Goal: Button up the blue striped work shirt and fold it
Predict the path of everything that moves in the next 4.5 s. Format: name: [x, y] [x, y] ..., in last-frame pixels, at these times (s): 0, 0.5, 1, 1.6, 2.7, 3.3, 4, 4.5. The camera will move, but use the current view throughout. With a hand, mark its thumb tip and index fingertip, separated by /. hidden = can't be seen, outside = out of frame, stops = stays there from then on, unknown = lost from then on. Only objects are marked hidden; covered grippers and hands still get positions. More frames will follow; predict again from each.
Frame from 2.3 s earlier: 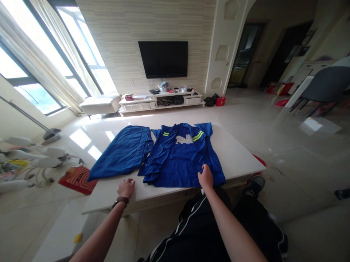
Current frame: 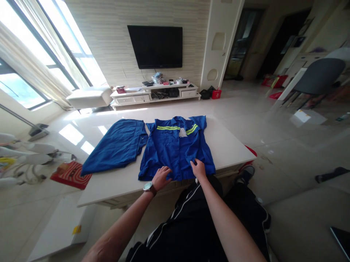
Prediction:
left hand: [170, 179]/[173, 173] [176, 165]/[174, 167] [178, 173]/[177, 172] [181, 176]/[181, 175] [183, 171]/[182, 171] [181, 174]/[181, 174] stops
right hand: [191, 161]/[191, 161] [190, 161]/[189, 161] [186, 163]/[186, 165] [185, 170]/[183, 171] [187, 163]/[186, 166] [185, 172]/[182, 172] stops

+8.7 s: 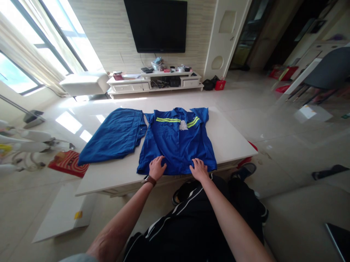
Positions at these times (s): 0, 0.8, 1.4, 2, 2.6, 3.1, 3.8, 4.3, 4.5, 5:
blue work shirt with yellow stripes: [178, 140] [175, 147] stops
left hand: [166, 164]/[166, 159] [156, 177]/[155, 168] [175, 168]/[174, 166] [180, 165]/[182, 166] [180, 168]/[181, 168] [182, 166]/[182, 168] [182, 167]/[179, 164] stops
right hand: [191, 165]/[192, 160] [195, 168]/[193, 168] [187, 165]/[180, 165] [185, 164]/[182, 165] stops

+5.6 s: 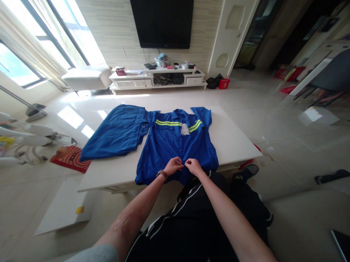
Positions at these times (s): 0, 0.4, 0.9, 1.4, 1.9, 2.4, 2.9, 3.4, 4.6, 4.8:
left hand: [185, 166]/[181, 164] [184, 167]/[181, 163] [184, 167]/[181, 163] [183, 168]/[182, 163] [171, 165]/[172, 161] [153, 177]/[153, 167] [181, 159]/[181, 159] [188, 157]/[186, 152] [191, 131]/[190, 130] [183, 128]/[183, 121]
right hand: [186, 164]/[185, 165] [187, 164]/[186, 165] [187, 164]/[184, 164] [184, 165]/[185, 166] [190, 166]/[188, 160] [192, 165]/[187, 158] [193, 161]/[190, 162] [190, 162]/[187, 159] [190, 161]/[186, 158] [190, 164]/[185, 153]

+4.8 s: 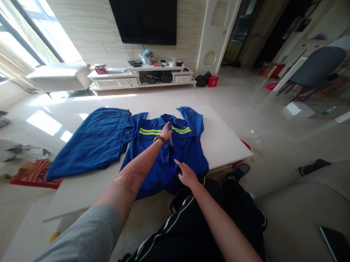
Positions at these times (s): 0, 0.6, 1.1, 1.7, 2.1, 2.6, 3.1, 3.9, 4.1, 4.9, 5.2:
left hand: [172, 132]/[171, 125] [165, 172]/[167, 165] [170, 172]/[171, 172] [170, 172]/[172, 169] [170, 173]/[170, 168] [171, 174]/[170, 168] [172, 171]/[169, 167] stops
right hand: [181, 173]/[175, 161] [176, 174]/[173, 171] [176, 175]/[172, 173] [174, 170]/[172, 170] [173, 170]/[173, 171] [174, 172]/[173, 172] [174, 171]/[173, 172] [172, 172]/[171, 172] stops

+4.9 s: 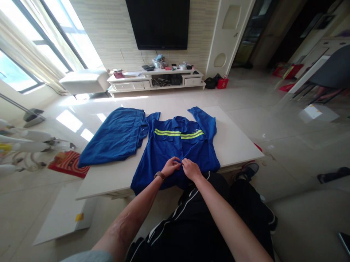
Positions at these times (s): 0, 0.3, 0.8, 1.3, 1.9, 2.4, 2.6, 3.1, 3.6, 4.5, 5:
blue work shirt with yellow stripes: [178, 152] [178, 152] [177, 151] [177, 152] [178, 152] [178, 152] [178, 152] [178, 152] [176, 153] [176, 147] [176, 144]
left hand: [182, 165]/[180, 162] [182, 165]/[179, 161] [179, 161]/[176, 159] [178, 161]/[176, 158] [179, 162]/[176, 158] [179, 164]/[176, 158] [179, 164]/[177, 159] [158, 170]/[159, 162] [174, 158]/[177, 152] [180, 138]/[181, 137] [182, 139]/[182, 139]
right hand: [184, 165]/[181, 165] [184, 165]/[182, 165] [183, 164]/[179, 162] [183, 166]/[179, 162] [183, 166]/[180, 163] [184, 168]/[178, 161] [184, 168]/[179, 162] [189, 168]/[187, 167] [191, 161]/[189, 158] [191, 143]/[191, 140] [188, 136]/[188, 139]

